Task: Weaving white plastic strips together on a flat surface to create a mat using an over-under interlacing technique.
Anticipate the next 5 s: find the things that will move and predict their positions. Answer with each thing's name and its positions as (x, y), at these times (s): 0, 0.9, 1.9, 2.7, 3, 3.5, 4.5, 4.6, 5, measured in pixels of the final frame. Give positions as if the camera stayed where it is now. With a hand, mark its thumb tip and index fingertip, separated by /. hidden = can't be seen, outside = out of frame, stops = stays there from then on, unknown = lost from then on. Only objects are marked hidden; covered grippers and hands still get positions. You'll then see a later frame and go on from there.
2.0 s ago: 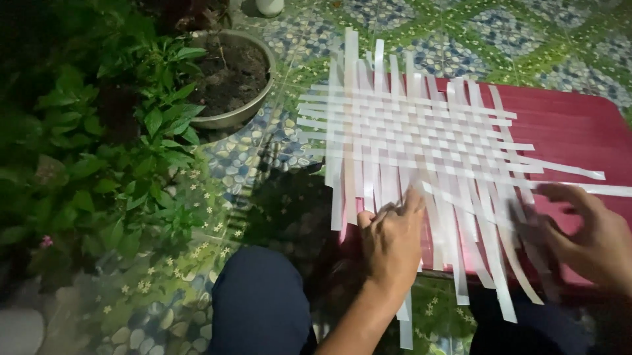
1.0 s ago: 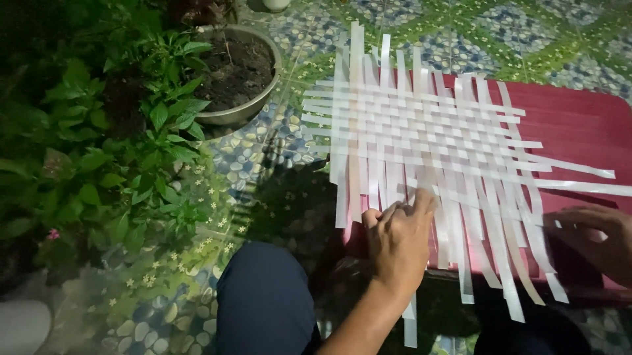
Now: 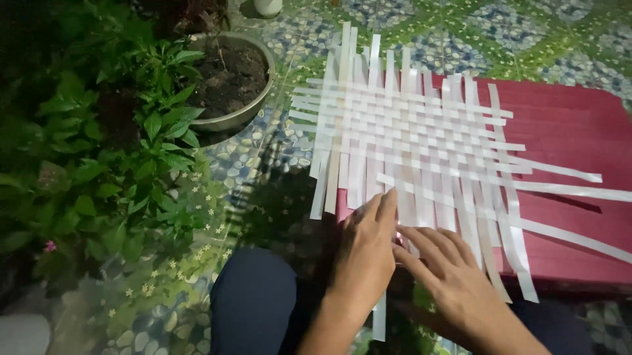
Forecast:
long white plastic weft strip: (512, 222) (512, 222) (512, 222) (506, 213) stops
long white plastic warp strip: (401, 200) (400, 215) (378, 211) (388, 214) (418, 221) stops
left hand: (384, 234)/(395, 192) (383, 226)/(387, 190) (388, 194)/(391, 190) (387, 191)/(402, 202) (372, 223)/(391, 192) (343, 235)/(352, 223) (381, 216)/(392, 186) (383, 220)/(392, 191) (386, 220)/(385, 188)
right hand: (400, 300)/(395, 245) (406, 242)/(392, 201) (413, 225)/(394, 191) (547, 265)/(529, 215) (532, 221)/(529, 213) (400, 243)/(379, 215) (397, 233)/(391, 212) (395, 235)/(390, 214) (394, 238)/(389, 217)

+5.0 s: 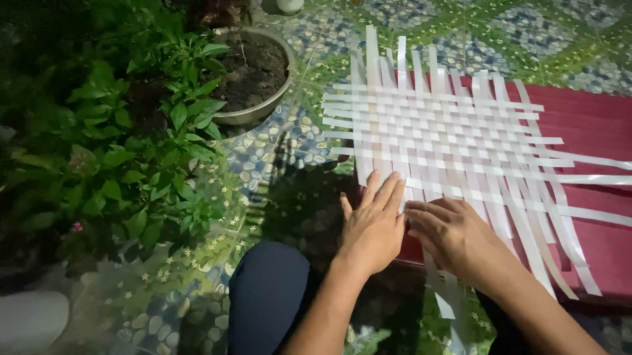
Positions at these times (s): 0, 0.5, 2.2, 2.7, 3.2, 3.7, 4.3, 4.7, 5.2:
long white plastic weft strip: (529, 204) (519, 207) hidden (504, 202) (504, 202) (506, 202) (501, 200) (497, 203) (505, 204)
left hand: (402, 217)/(402, 186) (416, 204)/(402, 188) (413, 183)/(402, 167) (412, 201)/(402, 180) (403, 230)/(377, 199) (407, 234)/(376, 204) (410, 230)/(373, 198) (408, 232)/(372, 196) (410, 232)/(379, 209)
right hand: (408, 236)/(404, 215) (428, 192)/(430, 189) unknown

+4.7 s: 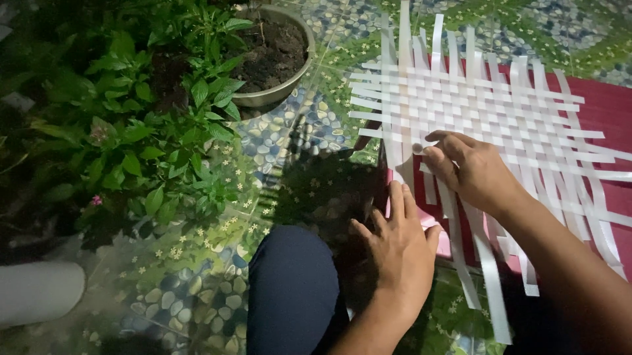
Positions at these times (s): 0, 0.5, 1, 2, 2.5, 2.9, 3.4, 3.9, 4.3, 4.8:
long white plastic weft strip: (545, 201) (555, 203) (544, 198) (547, 203) (539, 197) (546, 202) (558, 205) (545, 200) (543, 201) (547, 204)
left hand: (438, 227)/(401, 187) (440, 226)/(407, 201) (438, 233)/(408, 212) (437, 230)/(401, 189) (440, 230)/(406, 184) (438, 228)/(405, 186) (437, 227)/(405, 184) (432, 230)/(403, 186) (433, 232)/(404, 186) (420, 213)/(406, 186)
right hand: (431, 154)/(437, 155) (427, 173)/(412, 156) (432, 177)/(420, 142) (429, 176)/(428, 161) (509, 195)/(501, 172) (543, 207)/(537, 192) (458, 197)/(446, 180) (433, 180)/(424, 178) (427, 187)/(431, 171) (427, 186)/(426, 174)

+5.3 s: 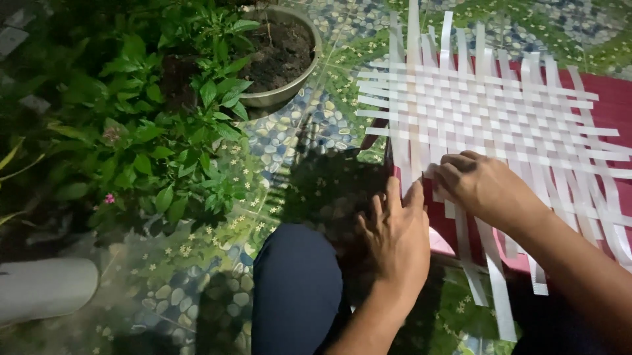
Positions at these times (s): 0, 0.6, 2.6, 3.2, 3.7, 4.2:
long white plastic weft strip: (561, 204) (562, 205) (569, 191) (561, 191) (562, 189) (557, 194)
left hand: (421, 212)/(418, 186) (424, 214)/(416, 184) (434, 187)/(442, 183) (436, 184)/(442, 184) (421, 186)/(444, 186) (425, 188)/(445, 182)

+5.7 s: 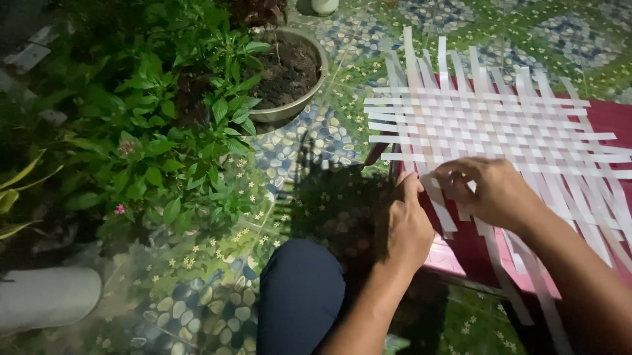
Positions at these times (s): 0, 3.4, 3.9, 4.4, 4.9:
long white plastic weft strip: (559, 211) (600, 216) stops
left hand: (408, 215)/(420, 184) (447, 156)/(448, 131) (445, 159)/(450, 138) (425, 160)/(455, 138) (434, 162)/(454, 136)
right hand: (445, 177)/(436, 170) (614, 280)/(611, 250) (613, 292)/(611, 258) outside (587, 236)/(580, 181)

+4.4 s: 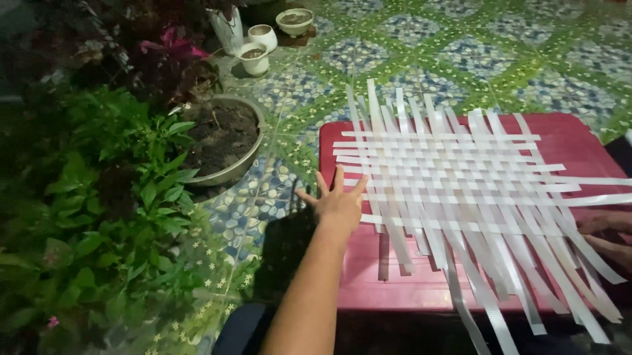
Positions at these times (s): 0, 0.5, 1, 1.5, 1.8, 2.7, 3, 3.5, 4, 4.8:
woven white plastic mat: (447, 180) (447, 180) (447, 180) (447, 180) (447, 180) (447, 180) (447, 180) (447, 180) (424, 179) (428, 182)
long white plastic weft strip: (480, 227) (480, 227) (465, 223) (468, 213) (464, 209) (477, 209) (480, 209) (484, 207) (463, 217) (467, 219)
left hand: (342, 205)/(366, 178) (349, 205)/(363, 177) (489, 265)/(472, 220) (505, 296)/(488, 258) (504, 298)/(491, 266) (506, 297)/(497, 252) (512, 299)/(505, 263) (512, 297)/(497, 250) (542, 272)/(535, 236) (527, 287)/(525, 252)
right hand: (598, 238)/(585, 201) (496, 241)/(477, 193) (478, 236)/(459, 198) (480, 223)/(470, 201) (477, 213)/(475, 200) (509, 223)/(496, 198) (509, 220)/(499, 199) (504, 215)/(495, 192) (525, 229)/(513, 202) (537, 229)/(526, 223)

